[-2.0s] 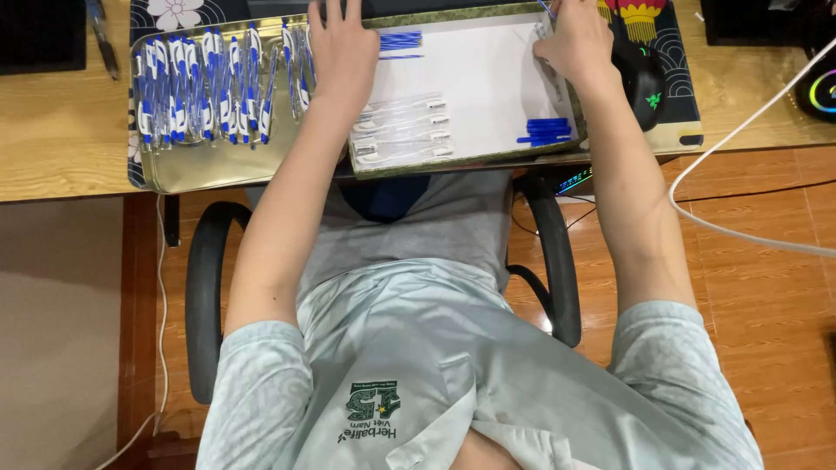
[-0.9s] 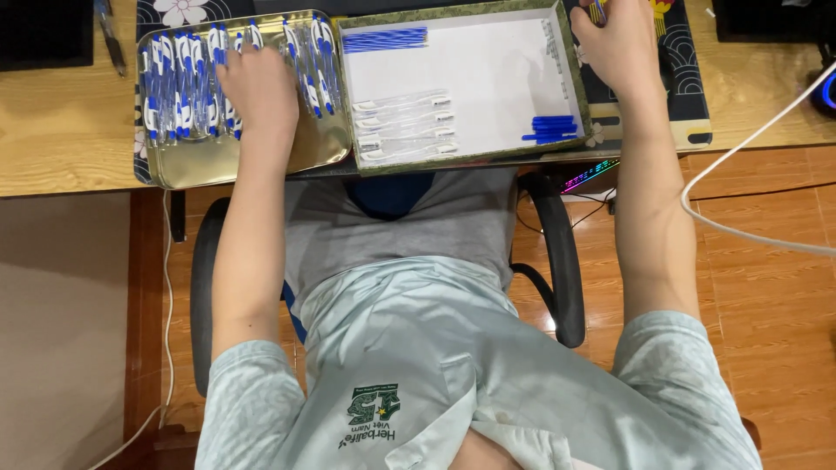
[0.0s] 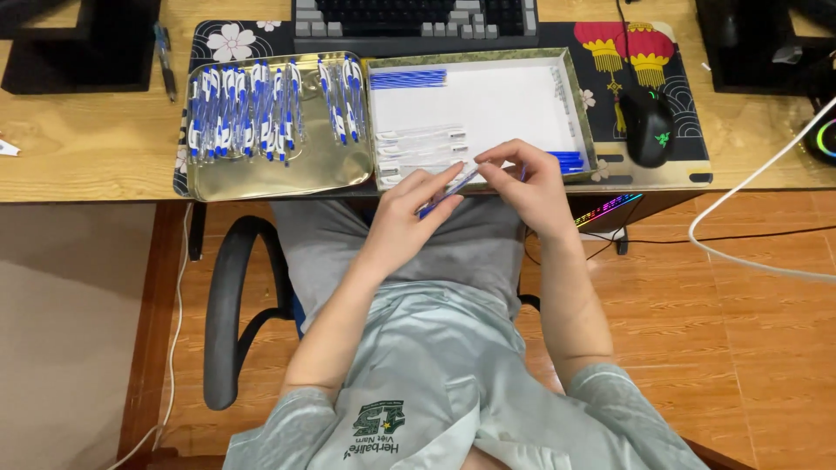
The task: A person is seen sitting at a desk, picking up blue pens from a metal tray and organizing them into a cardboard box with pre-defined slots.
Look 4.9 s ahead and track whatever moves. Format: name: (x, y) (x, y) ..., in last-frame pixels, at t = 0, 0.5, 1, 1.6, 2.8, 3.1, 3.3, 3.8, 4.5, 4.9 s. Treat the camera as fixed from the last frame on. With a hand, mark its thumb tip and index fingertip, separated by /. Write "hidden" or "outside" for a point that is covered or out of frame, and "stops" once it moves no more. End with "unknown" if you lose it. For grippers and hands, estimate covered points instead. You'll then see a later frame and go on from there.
thin blue refill rod: (524, 171) (511, 201) (482, 247) (480, 245) (551, 183) (578, 149) (582, 153) (573, 162) (516, 208) (502, 162)
clear pen with white clip: (451, 187) (410, 211) (415, 216) (416, 220) (456, 240) (441, 231) (441, 232) (428, 227) (465, 222) (466, 173)
blue pen plunger: hidden hidden hidden hidden (513, 192) (553, 157) stops
left hand: (457, 199)/(460, 168) (391, 209)/(397, 182) (421, 216)/(419, 197) (426, 223)/(424, 206) (457, 244)/(462, 232) (445, 236)/(448, 223) (446, 236)/(449, 224) (431, 231)/(432, 201) (424, 221)/(425, 218) (434, 227)/(443, 229)
right hand: (480, 165)/(478, 154) (517, 186)/(486, 182) (450, 232)/(435, 226) (448, 231)/(432, 229) (519, 184)/(514, 183) (562, 158)/(562, 153) (570, 168)/(566, 162) (571, 173)/(566, 169) (483, 227)/(475, 214) (458, 182)/(457, 167)

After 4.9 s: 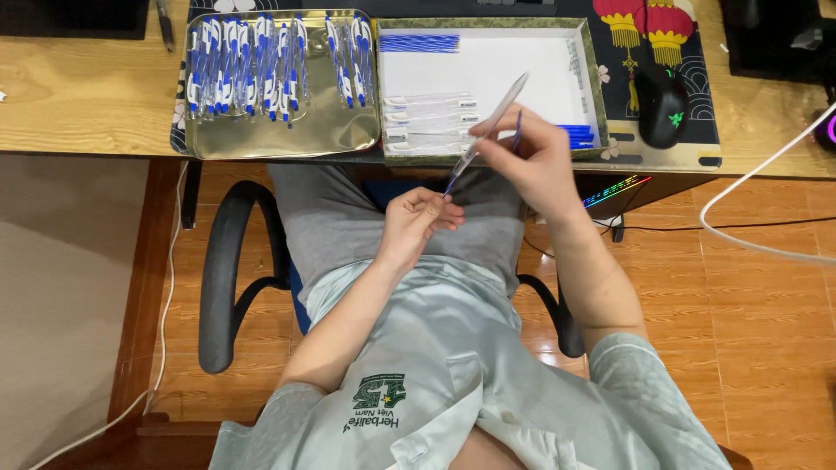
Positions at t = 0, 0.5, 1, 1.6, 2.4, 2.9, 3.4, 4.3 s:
thin blue refill rod: (519, 127) (541, 47) (535, 44) (415, 91) (453, 91) (575, 18) (568, 22) (545, 42)
clear pen with white clip: (490, 127) (495, 50) (477, 48) (426, 89) stops
blue ink refill: (453, 183) (469, 190) (471, 190) (469, 188) (397, 136) (414, 137) stops
left hand: (441, 196)/(449, 200) (450, 211)/(454, 217) (452, 211)/(455, 219) (450, 209)/(450, 220) (388, 169)/(394, 177) (398, 175)/(401, 186) stops
right hand: (471, 146)/(472, 131) (504, 60)/(471, 46) (501, 40)/(482, 42) (424, 114)/(412, 73) (414, 111)/(395, 105) (560, 27)/(570, 32) (587, 35)/(594, 49) (554, 44)/(559, 41)

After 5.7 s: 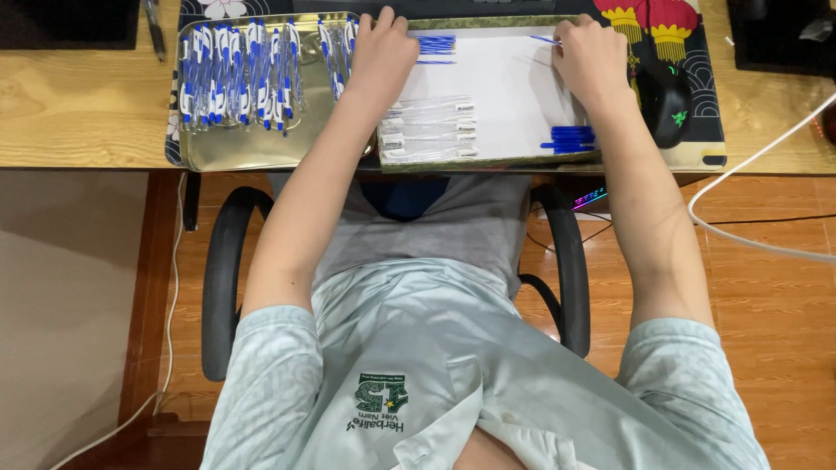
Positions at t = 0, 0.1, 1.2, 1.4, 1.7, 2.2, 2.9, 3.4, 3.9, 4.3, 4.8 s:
thin blue refill rod: (545, 39) (548, 38) (579, 11) (594, 8) (619, 16) (617, 21) (609, 39) (524, 143) (503, 164) (502, 172) (526, 144)
clear pen with white clip: hidden hidden hidden hidden hidden hidden (347, 43) (442, 118) (439, 116) (440, 116) (455, 141)
blue ink refill: (431, 63) (432, 56) (419, 51) hidden hidden hidden hidden hidden hidden hidden hidden
left hand: (386, 59)/(398, 61) (387, 57)/(397, 59) (424, 101)/(416, 111) (424, 95)/(420, 87) (298, 49)/(298, 43) (294, 70)/(293, 59) (352, 49)/(349, 27) (446, 116)/(444, 100) (440, 117)/(433, 108) (446, 120)/(438, 102) (462, 147)/(456, 125)
right hand: (557, 42)/(562, 34) (561, 41)/(563, 32) (588, 18)/(592, 29) (595, 15)/(600, 28) (617, 12)/(604, 23) (614, 22)/(599, 25) (593, 39)/(575, 56) (501, 129)/(482, 127) (474, 144)/(458, 131) (468, 146)/(453, 133) (494, 136)/(469, 139)

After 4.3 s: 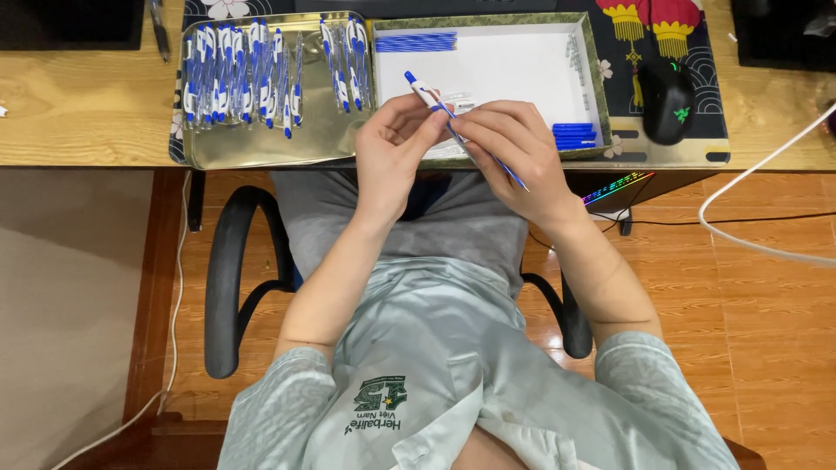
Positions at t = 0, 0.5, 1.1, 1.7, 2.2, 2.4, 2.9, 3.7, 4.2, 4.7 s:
thin blue refill rod: (500, 164) (524, 136) (531, 132) (685, 74) (584, 97) (572, 107) (584, 105) (548, 134) (588, 76) (552, 78)
clear pen with white clip: (439, 110) (453, 135) (470, 149) (480, 174) (463, 175) (464, 178) (459, 179) (495, 142) (533, 48) (478, 80)
blue pen plunger: hidden hidden (483, 137) (600, 83) (592, 105) (570, 124) stops
blue ink refill: hidden hidden hidden hidden hidden hidden hidden hidden (480, 159) (446, 149)
left hand: (445, 113)/(437, 96) (461, 141)/(455, 119) (480, 161)/(465, 146) (487, 176)/(489, 158) (470, 176)/(472, 159) (470, 178)/(473, 162) (457, 174)/(453, 127) (464, 175)/(465, 172) (473, 195)/(474, 198) (445, 192)/(451, 194)
right hand: (466, 138)/(451, 126) (492, 128)/(468, 132) (478, 142)/(476, 127) (617, 62)/(600, 73) (575, 106)/(570, 97) (569, 113)/(566, 108) (577, 109)/(573, 101) (485, 153)/(492, 141) (518, 75)/(507, 63) (476, 84)/(462, 77)

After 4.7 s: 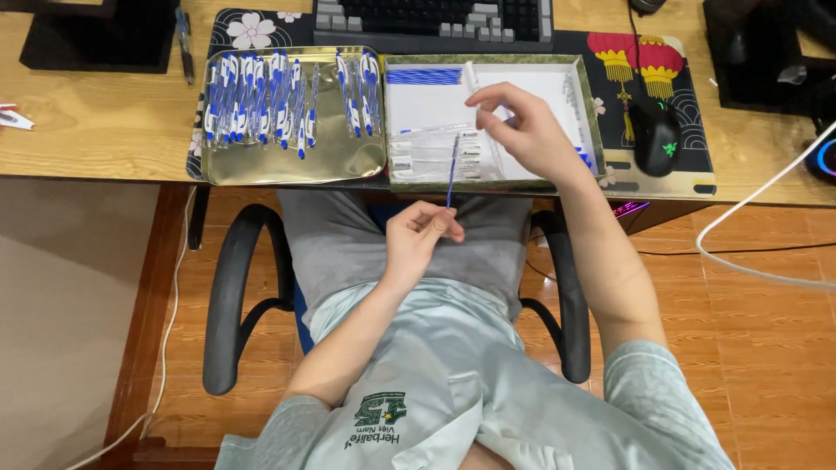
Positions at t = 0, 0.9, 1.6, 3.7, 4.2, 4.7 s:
thin blue refill rod: (550, 110) (499, 112) (552, 58) hidden hidden (713, 334)
clear pen with white clip: (482, 111) hidden (441, 129) stops
blue ink refill: (452, 172) (430, 137) (441, 100) (437, 87) stops
left hand: (450, 212)/(455, 215) (420, 179)/(418, 190) (414, 103)/(405, 100) unknown
right hand: (481, 114)/(468, 108) (464, 115)/(441, 110) (561, 78)/(567, 86) (527, 88)/(524, 103) unknown

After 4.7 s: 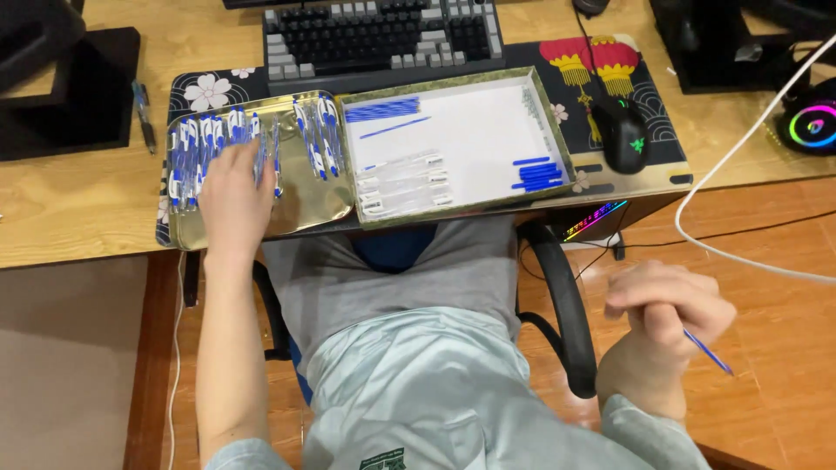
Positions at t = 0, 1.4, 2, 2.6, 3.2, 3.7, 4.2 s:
thin blue refill rod: (705, 350) hidden (501, 229) (455, 274) (463, 240) (536, 198) (551, 176)
clear pen with white clip: (276, 159) (426, 250) (418, 252) (398, 236) (431, 254) (443, 258) (442, 253)
blue pen plunger: hidden hidden hidden hidden (437, 249) (494, 216) (541, 167)
left hand: (269, 160)/(259, 138) (421, 250)/(414, 225) (408, 236)/(413, 224) (400, 234)/(397, 215) (441, 261)/(434, 243) (446, 262)/(451, 249) (443, 263)/(449, 246)
right hand: (662, 313)/(617, 299) (463, 226)/(456, 216) (481, 223)/(454, 223) (424, 257)/(412, 249) (442, 247)/(433, 242) (501, 200)/(493, 201) (555, 180)/(550, 173)

